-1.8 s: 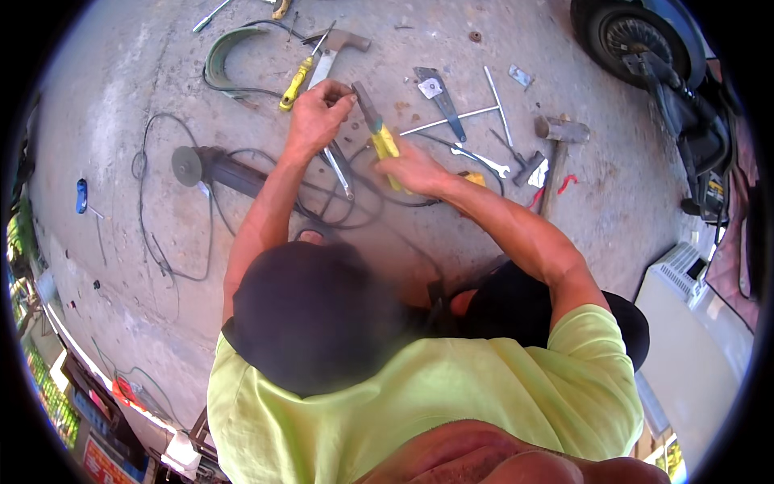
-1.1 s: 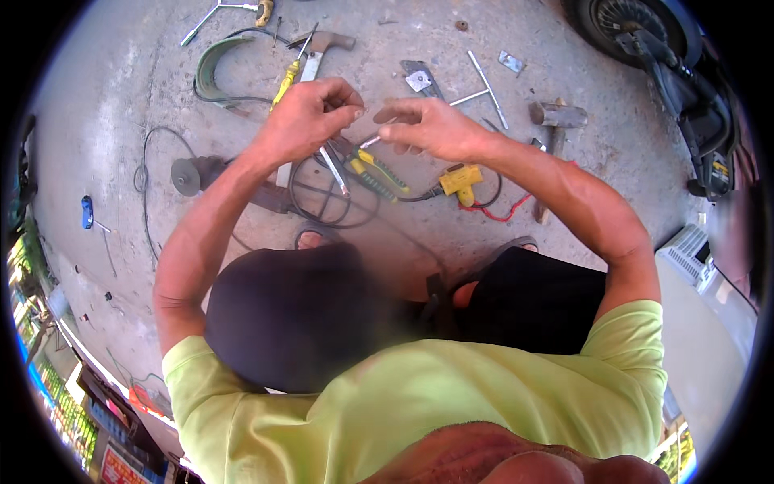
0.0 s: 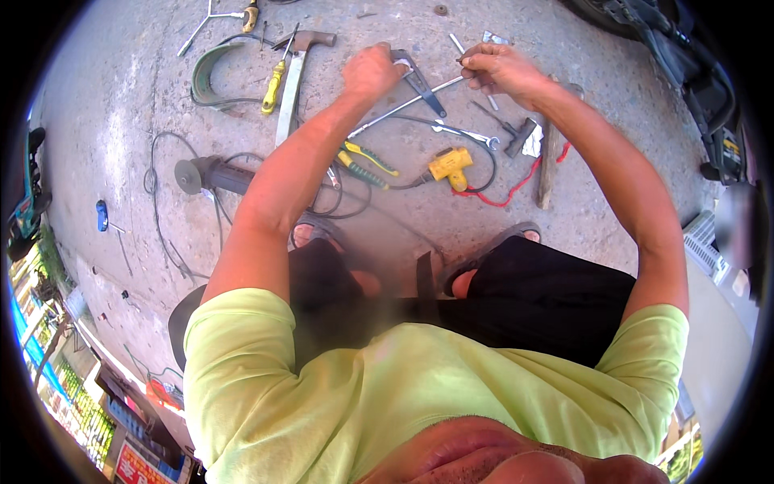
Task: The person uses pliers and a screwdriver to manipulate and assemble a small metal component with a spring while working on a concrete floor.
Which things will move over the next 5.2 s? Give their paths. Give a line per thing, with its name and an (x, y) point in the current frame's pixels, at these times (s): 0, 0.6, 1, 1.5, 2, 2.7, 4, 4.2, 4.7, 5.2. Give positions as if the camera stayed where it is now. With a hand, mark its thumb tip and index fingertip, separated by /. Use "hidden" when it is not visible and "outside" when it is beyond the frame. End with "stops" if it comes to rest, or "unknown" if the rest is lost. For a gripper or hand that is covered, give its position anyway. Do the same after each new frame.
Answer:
black triangular metal bracket: (418, 82) (418, 94) (395, 65) (391, 39) (391, 35) (396, 33) (385, 13) (379, 13) (381, 25) (380, 22)
small square silver plate: (403, 67) (397, 74) (390, 56) (377, 26) (383, 19) (389, 18) outside outside outside hidden
small dark bolt: (460, 60) hidden hidden hidden hidden hidden outside hidden hidden hidden
left hand: (406, 69)/(387, 60) (403, 77)/(391, 74) (382, 53)/(376, 55) (374, 23)/(376, 24) (382, 22)/(378, 21) (390, 22)/(382, 20) outside outside outside (378, 2)/outside
right hand: (465, 61)/(461, 64) (410, 70)/(412, 74) (401, 53)/(398, 55) (396, 12)/(397, 10) (408, 3)/(407, 2) outside outside (388, 3)/(389, 3) (395, 1)/(396, 0) (389, 3)/outside

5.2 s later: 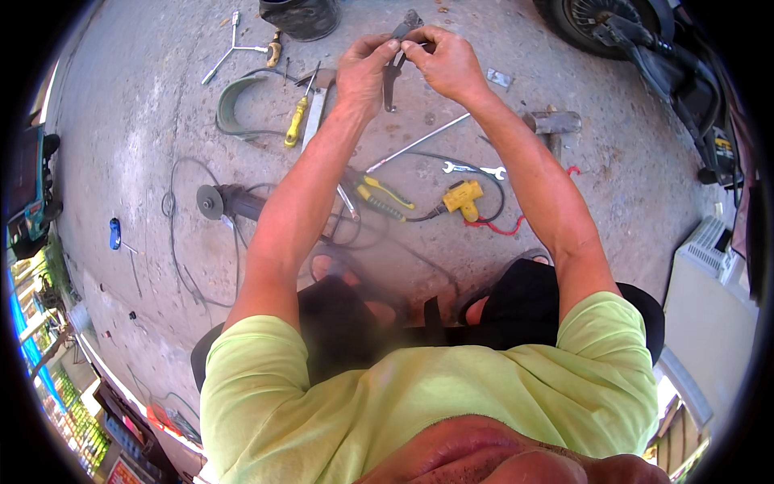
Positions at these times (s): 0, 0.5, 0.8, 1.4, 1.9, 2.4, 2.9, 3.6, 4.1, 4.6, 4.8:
black triangular metal bracket: (395, 63) (398, 55) (395, 53) (395, 56) (382, 57) (392, 56) (398, 46) (404, 47) (404, 48) (396, 47) (399, 54)
left hand: (394, 44)/(390, 39) (388, 38)/(390, 34) (386, 35)/(385, 33) (389, 40)/(385, 30) (381, 39)/(374, 35) (391, 42)/(385, 38) (388, 46)/(382, 40) (390, 49)/(387, 43) (387, 50)/(385, 44) (385, 48)/(381, 43) (393, 52)/(390, 44)
right hand: (404, 45)/(408, 38) (404, 39)/(404, 39) (404, 40)/(403, 39) (405, 38)/(400, 36) (422, 30)/(412, 29) (420, 32)/(411, 30) (421, 36)/(410, 38) (424, 42)/(414, 43) (423, 40)/(415, 43) (411, 41)/(402, 35) (411, 38)/(410, 30)

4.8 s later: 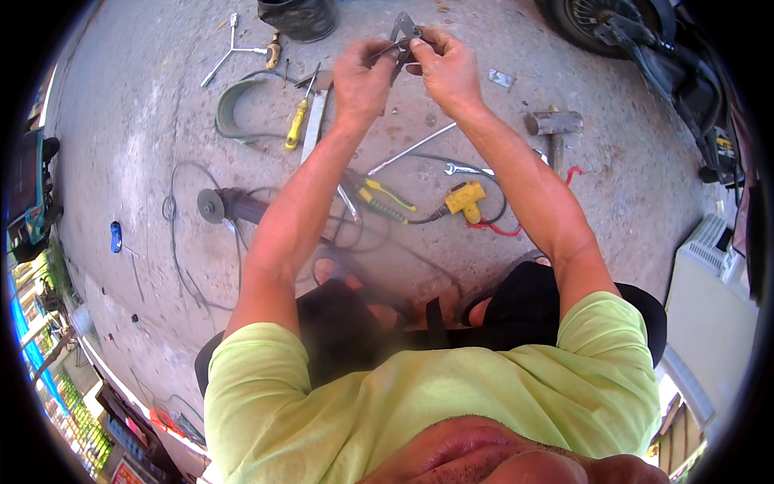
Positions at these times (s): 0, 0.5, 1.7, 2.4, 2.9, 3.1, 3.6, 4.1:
black triangular metal bracket: (400, 56) (427, 75) (432, 90) (438, 96) (432, 103) (436, 112) (437, 113) (472, 109)
small square silver plate: hidden (385, 30) (392, 47) (399, 53) (399, 63) (405, 75) (406, 72) (440, 64)
small dark bolt: hidden hidden (402, 52) (406, 58) (411, 67) (418, 78) (418, 75) (451, 65)
left hand: (394, 54)/(391, 46) (380, 34)/(391, 39) (383, 47)/(381, 35) (389, 53)/(381, 43) (398, 65)/(392, 64) (407, 77)/(399, 75) (390, 68)/(387, 69) (378, 107)/(372, 103)
right hand: (413, 40)/(412, 31) (425, 35)/(420, 30) (413, 55)/(408, 53) (411, 64)/(407, 63) (413, 70)/(409, 73) (419, 81)/(413, 86) (419, 79)/(415, 84) (453, 70)/(450, 75)

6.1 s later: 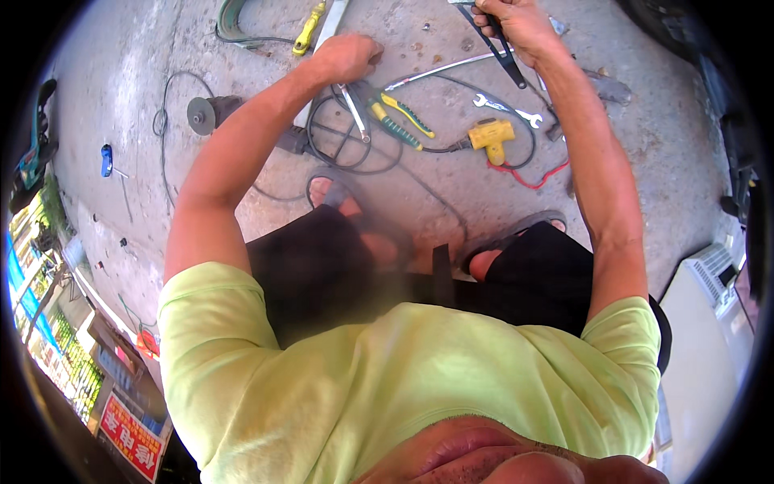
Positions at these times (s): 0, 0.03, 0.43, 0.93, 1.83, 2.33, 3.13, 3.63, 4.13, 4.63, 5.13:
black triangular metal bracket: (499, 50) (499, 49) (489, 49) (480, 53) (476, 51) (479, 50) (471, 45) (475, 47) (473, 47) (472, 47) (480, 54)
small square silver plate: (460, 1) (460, 1) outside outside outside outside outside outside outside outside hidden
small dark bolt: hidden hidden (466, 1) hidden hidden (452, 1) outside hidden hidden hidden hidden
left hand: (371, 62)/(370, 59) (371, 62)/(370, 59) (378, 50)/(378, 46) (446, 2)/outside (441, 4)/outside outside outside outside outside outside (439, 3)/outside
right hand: outside/(478, 5) outside/(477, 7) (473, 3)/(468, 8) (455, 7)/(454, 10) (453, 4)/(449, 7) (456, 3)/(452, 8) (452, 2)/(451, 5) outside/(450, 0) outside/(447, 2) outside/(445, 1) (450, 7)/(449, 11)

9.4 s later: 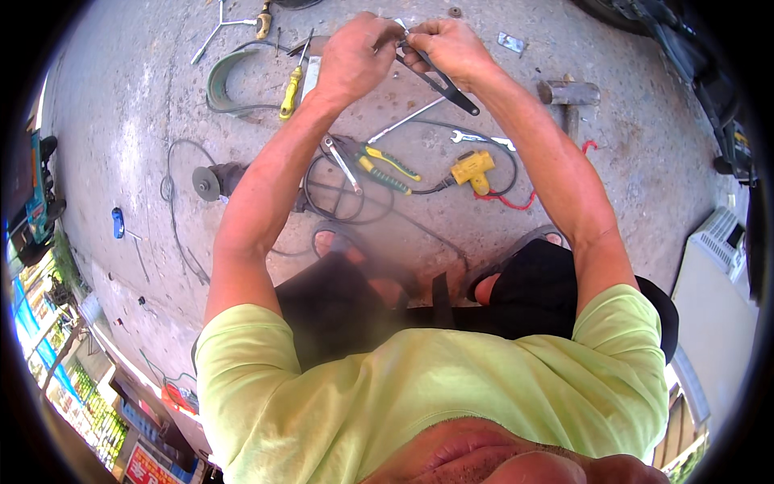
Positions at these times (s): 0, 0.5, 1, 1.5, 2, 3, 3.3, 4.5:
black triangular metal bracket: (441, 83) (440, 81) (439, 81) (439, 80) (442, 81) (427, 76) (419, 86) (439, 96)
small square silver plate: (400, 25) (397, 23) (397, 22) (397, 21) (399, 22) (381, 33) (379, 44) (424, 58)
small dark bolt: hidden hidden hidden hidden hidden (393, 33) (390, 47) (432, 66)
left hand: (395, 40)/(395, 32) (395, 38)/(393, 33) (395, 37)/(393, 31) (392, 37)/(394, 30) (392, 37)/(395, 30) (282, 37)/(273, 35) (308, 92)/(311, 80) (401, 161)/(405, 152)
right hand: (408, 37)/(407, 41) (408, 34)/(407, 39) (407, 33)/(404, 37) (408, 31)/(405, 35) (408, 33)/(406, 36) (393, 34)/(387, 43) (399, 45)/(394, 50) (436, 68)/(438, 69)

